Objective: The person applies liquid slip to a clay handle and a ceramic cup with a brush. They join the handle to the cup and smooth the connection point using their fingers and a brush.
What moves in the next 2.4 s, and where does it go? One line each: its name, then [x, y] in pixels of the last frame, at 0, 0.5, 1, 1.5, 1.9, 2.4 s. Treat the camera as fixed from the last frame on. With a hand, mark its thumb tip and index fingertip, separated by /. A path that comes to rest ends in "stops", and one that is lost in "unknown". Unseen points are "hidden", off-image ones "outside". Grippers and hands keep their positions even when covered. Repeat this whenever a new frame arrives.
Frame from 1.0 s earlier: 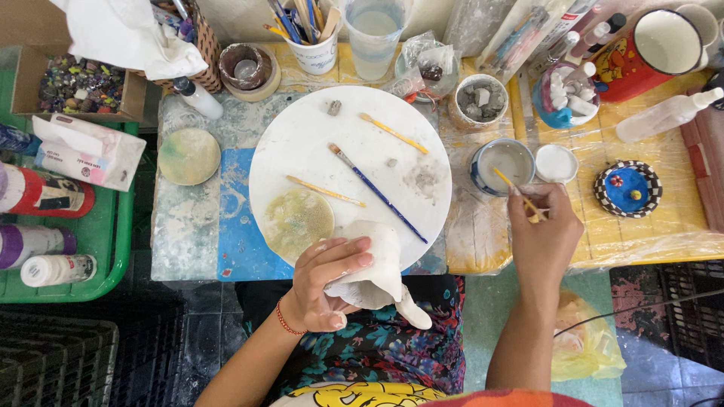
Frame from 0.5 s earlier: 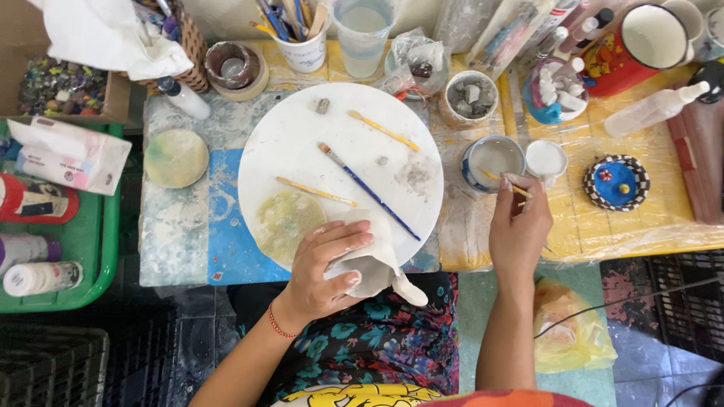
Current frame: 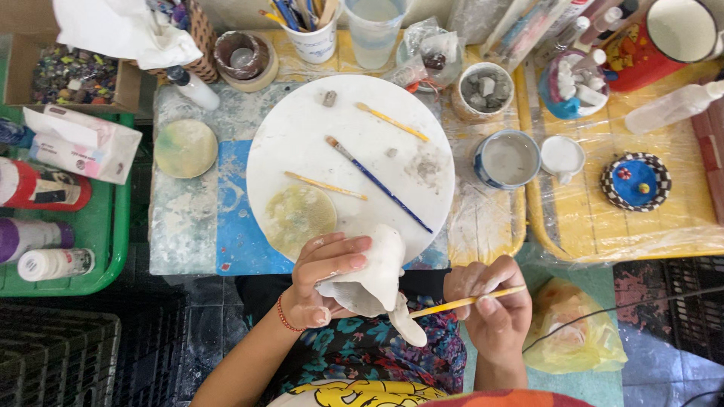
right hand: [487, 298]/[488, 291] [465, 299]/[470, 293] [464, 297]/[471, 289] [467, 295]/[472, 290] [469, 300]/[475, 293] [473, 303]/[479, 295]

